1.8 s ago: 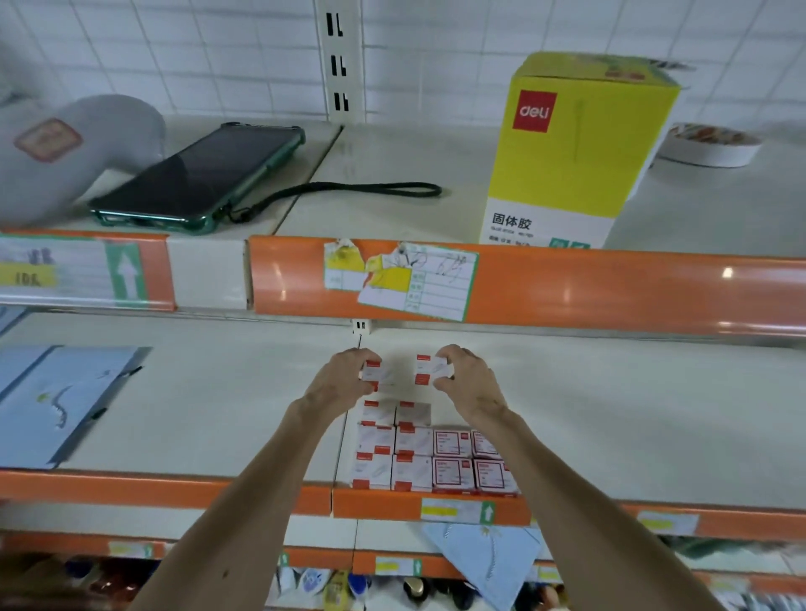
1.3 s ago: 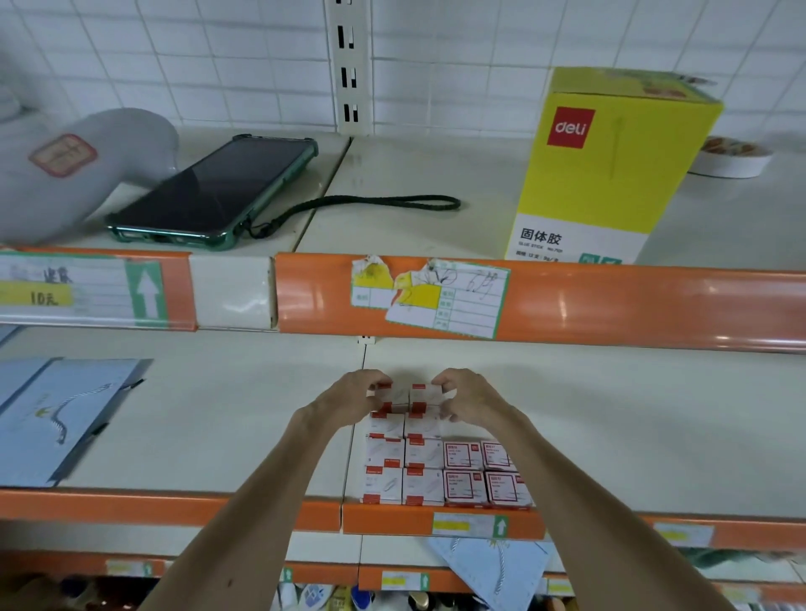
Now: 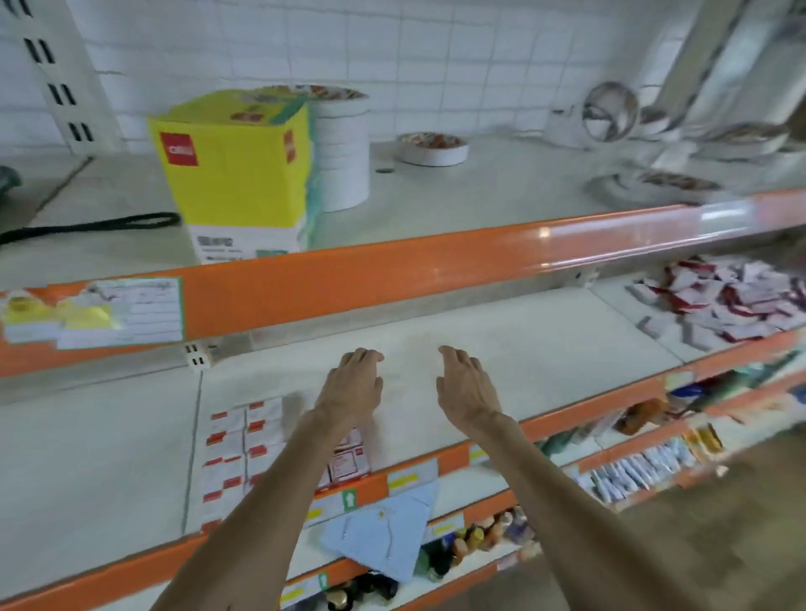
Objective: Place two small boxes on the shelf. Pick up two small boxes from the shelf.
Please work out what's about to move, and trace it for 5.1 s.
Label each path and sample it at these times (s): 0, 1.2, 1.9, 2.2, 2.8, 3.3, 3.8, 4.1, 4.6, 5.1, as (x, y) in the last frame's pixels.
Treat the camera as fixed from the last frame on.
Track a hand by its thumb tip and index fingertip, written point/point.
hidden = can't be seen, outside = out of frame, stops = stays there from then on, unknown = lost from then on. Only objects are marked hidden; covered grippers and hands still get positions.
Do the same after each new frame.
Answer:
left hand: (376, 373)/(379, 350) outside outside outside (787, 296)/(772, 279) (794, 291)/(778, 276) (791, 295)/(779, 280) outside/(782, 275) (783, 256)/(767, 254) (770, 276)/(756, 274)
right hand: (448, 374)/(445, 345) outside outside outside outside outside outside outside (800, 273)/(786, 257) (795, 275)/(780, 261)

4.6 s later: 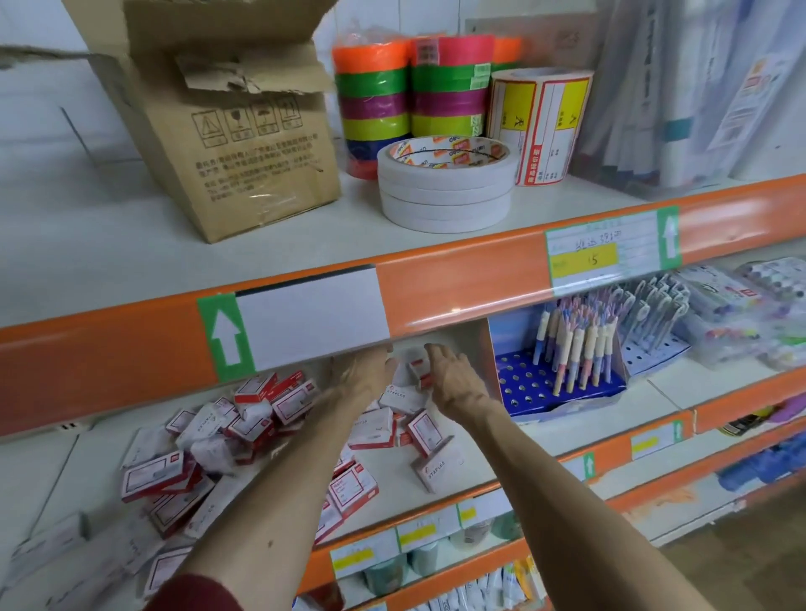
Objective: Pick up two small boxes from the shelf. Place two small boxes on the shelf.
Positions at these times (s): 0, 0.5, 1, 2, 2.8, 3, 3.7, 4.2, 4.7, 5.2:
small white box with red marks: (397, 377) (405, 379) (413, 375) (188, 451) outside outside outside outside outside outside
small white box with red marks: (419, 368) (423, 374) (434, 377) (270, 415) outside outside outside outside outside outside
left hand: (395, 357)/(390, 348) (394, 387)/(392, 379) (428, 389)/(405, 380) (198, 468)/(188, 422) outside outside outside outside outside outside
right hand: (438, 382)/(429, 350) (441, 382)/(431, 355) (438, 385)/(447, 361) (287, 423)/(275, 401) outside outside outside outside outside outside

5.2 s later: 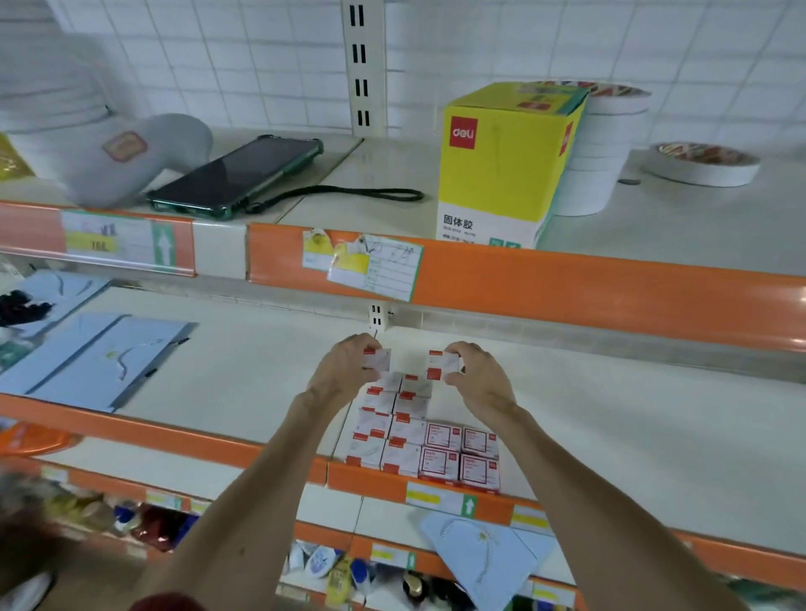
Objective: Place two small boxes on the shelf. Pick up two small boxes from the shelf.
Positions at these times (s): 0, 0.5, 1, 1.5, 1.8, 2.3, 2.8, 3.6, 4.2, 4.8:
small white box with red marks: (442, 365) (433, 353) (419, 365) (417, 366) (415, 365) (415, 365) hidden hidden hidden hidden
left hand: (376, 373)/(376, 352) (384, 358)/(388, 339) (388, 357)/(395, 355) (383, 358)/(392, 357) (378, 356)/(396, 340) (710, 455)/(717, 420) outside outside outside outside
right hand: (452, 374)/(448, 350) (441, 363)/(441, 340) (438, 363)/(425, 356) (437, 374)/(423, 353) (454, 379)/(448, 342) outside outside outside outside outside

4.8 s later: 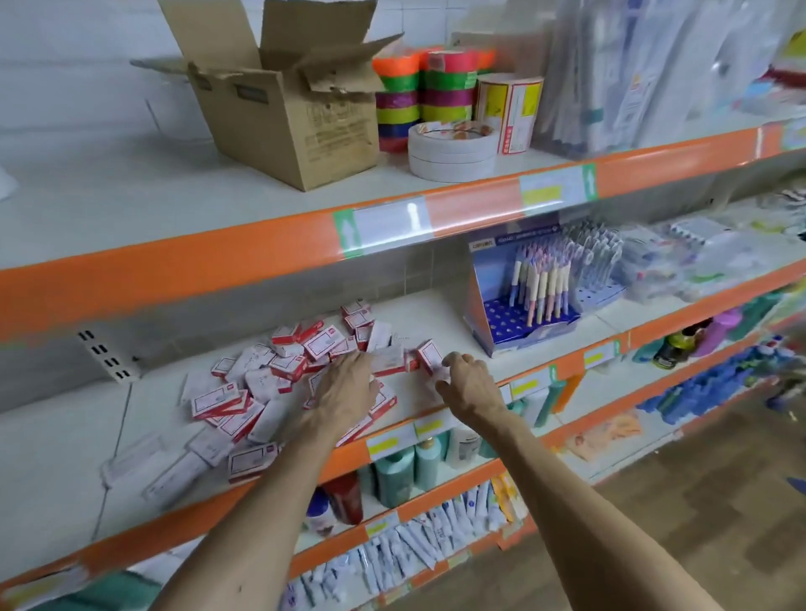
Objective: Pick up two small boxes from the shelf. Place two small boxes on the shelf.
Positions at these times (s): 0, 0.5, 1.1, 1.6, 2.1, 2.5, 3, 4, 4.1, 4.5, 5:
small white box with red marks: (379, 335) (379, 335) (379, 335) (379, 335) (379, 335) (379, 335) (388, 325) (406, 304) (402, 298) (326, 346) (31, 554)
small white box with red marks: (405, 344) (405, 344) (405, 344) (405, 344) (405, 344) (405, 344) (405, 344) (428, 320) (429, 314) (373, 340) (143, 475)
left hand: (375, 375)/(372, 351) (389, 369)/(383, 337) (386, 373)/(387, 348) (338, 331)/(352, 320) (310, 343)/(320, 336) (331, 348)/(339, 339) (391, 335)/(400, 309) (407, 314)/(403, 300) (406, 307)/(399, 297) (333, 365)/(321, 332) (22, 589)/(5, 549)
right hand: (440, 379)/(449, 362) (436, 349)/(445, 333) (406, 341)/(414, 331) (415, 326)/(420, 331) (399, 328)/(399, 320) (421, 329)/(430, 322) (410, 352)/(416, 332) (439, 319)/(435, 303) (439, 315)/(437, 299) (383, 347)/(379, 325) (144, 492)/(134, 460)

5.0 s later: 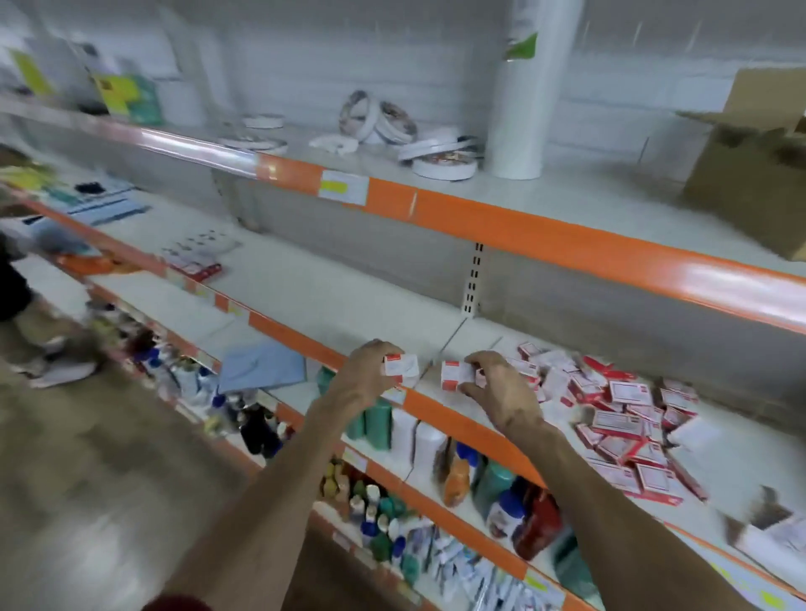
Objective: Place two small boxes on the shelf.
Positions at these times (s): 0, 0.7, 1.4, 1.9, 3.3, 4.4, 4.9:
small white box with red marks: (401, 368) (216, 334) (152, 253) (160, 235) (226, 232) hidden hidden
small white box with red marks: (457, 375) (257, 326) (194, 250) (186, 237) (231, 233) hidden hidden
left hand: (395, 381)/(399, 356) (198, 342)/(209, 320) (142, 256)/(147, 240) (147, 235)/(156, 224) (216, 223)/(224, 225) (222, 215)/(227, 222) (240, 302)/(267, 296)
right hand: (462, 386)/(466, 363) (258, 332)/(264, 316) (193, 252)/(200, 243) (182, 239)/(192, 231) (228, 231)/(237, 228) (223, 222)/(237, 216) (222, 328)/(240, 336)

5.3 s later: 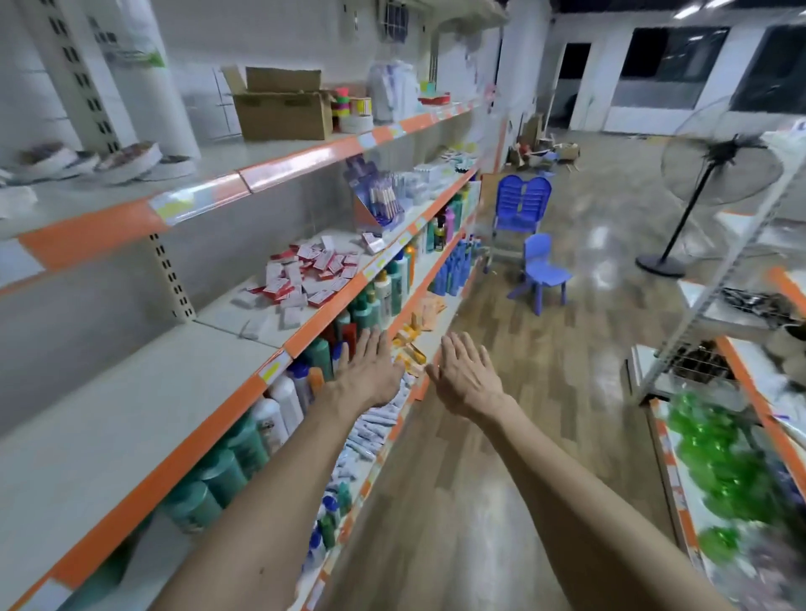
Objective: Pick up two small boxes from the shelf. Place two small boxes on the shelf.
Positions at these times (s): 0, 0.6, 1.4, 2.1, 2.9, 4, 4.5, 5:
small red-bordered box: hidden hidden hidden (309, 241) (309, 241) (317, 216) (333, 248) (299, 359)
small red-bordered box: hidden hidden hidden (328, 232) (322, 242) (340, 207) (350, 229) (307, 322)
left hand: (400, 356)/(382, 328) (418, 269)/(401, 256) (339, 254)/(323, 245) (322, 240)/(307, 235) (308, 243)/(303, 241) (318, 219)/(309, 218) (342, 254)/(323, 245) (311, 362)/(286, 363)
right hand: (429, 358)/(448, 333) (437, 271)/(443, 255) (370, 233)/(363, 227) (346, 230)/(339, 227) (324, 244)/(320, 241) (341, 213)/(337, 211) (351, 232)/(347, 231) (311, 324)/(293, 323)

